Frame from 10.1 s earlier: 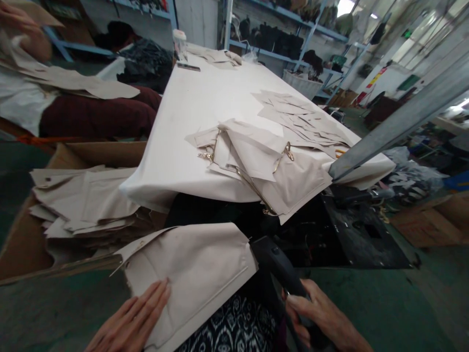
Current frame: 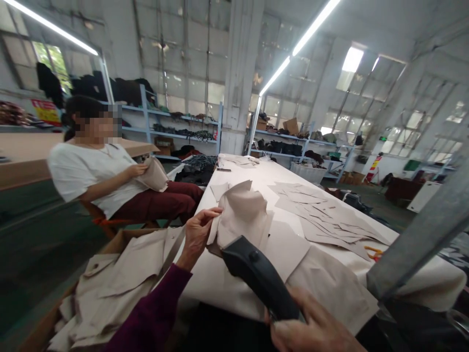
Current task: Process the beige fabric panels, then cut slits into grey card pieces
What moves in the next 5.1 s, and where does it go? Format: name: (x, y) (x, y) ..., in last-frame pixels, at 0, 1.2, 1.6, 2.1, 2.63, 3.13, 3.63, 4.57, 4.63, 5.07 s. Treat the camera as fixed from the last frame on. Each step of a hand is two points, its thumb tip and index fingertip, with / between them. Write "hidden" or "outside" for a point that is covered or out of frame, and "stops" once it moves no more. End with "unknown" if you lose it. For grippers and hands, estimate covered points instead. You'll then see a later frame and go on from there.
black handheld trimmer with hose: (262, 277) (287, 253) (298, 285) (276, 267) (276, 259) (264, 251) (247, 238) (271, 247) (266, 247) (271, 234)
beige fabric panel with zipper: (242, 217) (227, 233) (231, 230) (232, 231) (226, 227) stops
left hand: (220, 217)/(218, 218) (196, 238)/(195, 230) (239, 247)/(244, 259) (237, 256)/(238, 257) (233, 254)/(234, 252) (210, 241)/(208, 248) unknown
right hand: (278, 330)/(273, 321) (285, 265)/(285, 276) (299, 299)/(303, 316) (270, 273)/(275, 288) (272, 265)/(279, 279) (263, 260)/(270, 264) (244, 245)/(250, 250) (267, 249)/(271, 256) (262, 247)/(266, 254) (266, 237)/(270, 245)

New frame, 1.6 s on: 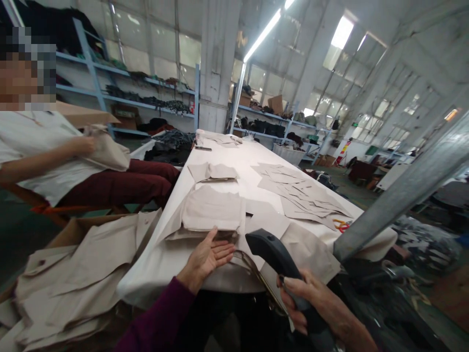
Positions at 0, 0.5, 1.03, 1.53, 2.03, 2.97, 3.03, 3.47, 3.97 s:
black handheld trimmer with hose: (281, 262) (259, 247) (259, 239) (248, 232) (229, 220) (254, 227) (249, 227) (255, 215) (264, 210)
left hand: (220, 229)/(226, 239) (218, 237)/(220, 239) (214, 236)/(215, 234) (187, 224)/(185, 232) unknown
right hand: (282, 276)/(284, 290) (253, 254)/(258, 266) (256, 246)/(263, 258) (247, 241)/(253, 245) (226, 228)/(232, 233) (250, 229)/(254, 236) (245, 227)/(249, 234) (250, 217)/(253, 225) (255, 210)/(258, 218)

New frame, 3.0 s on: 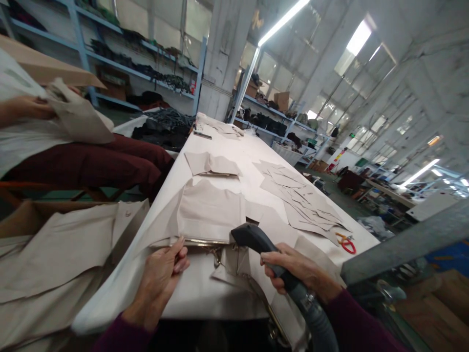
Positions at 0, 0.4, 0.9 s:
black handheld trimmer with hose: (267, 249) (278, 236) (289, 230)
left hand: (190, 236)/(180, 252) (192, 239)/(182, 252) (196, 252)/(192, 259)
right hand: (264, 250)/(266, 257) (273, 240)/(274, 249) (280, 230)/(280, 239)

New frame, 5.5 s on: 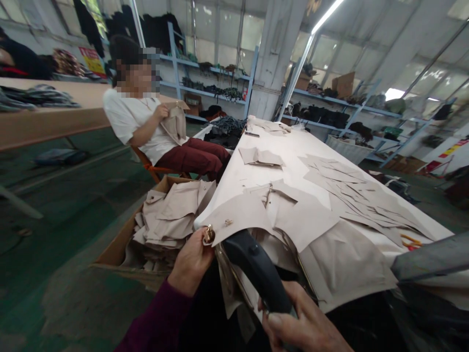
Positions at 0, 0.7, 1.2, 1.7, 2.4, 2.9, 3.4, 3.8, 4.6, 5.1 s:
black handheld trimmer with hose: (262, 274) (251, 244) (263, 239) (255, 238) (269, 225) (296, 204) (323, 231) (289, 246) (282, 245) (290, 209)
beige fabric panel with zipper: (253, 223) (239, 226) (239, 236) (237, 237) (240, 237) (241, 210) (257, 212) (253, 212) (252, 211) (249, 211)
left hand: (225, 236)/(231, 229) (210, 213)/(216, 217) (212, 204)/(218, 214) (216, 209)/(221, 218) (209, 212)/(214, 219) (208, 189)/(214, 198) (220, 215)/(221, 220) (229, 211)/(221, 210) (229, 209)/(225, 220) (229, 212)/(222, 223)
right hand: (267, 310)/(260, 304) (255, 266)/(252, 267) (266, 262)/(261, 265) (257, 265)/(255, 265) (266, 247)/(265, 250) (288, 214)/(284, 226) (324, 251)/(312, 254) (287, 260)/(285, 270) (279, 257)/(282, 272) (282, 214)/(282, 228)

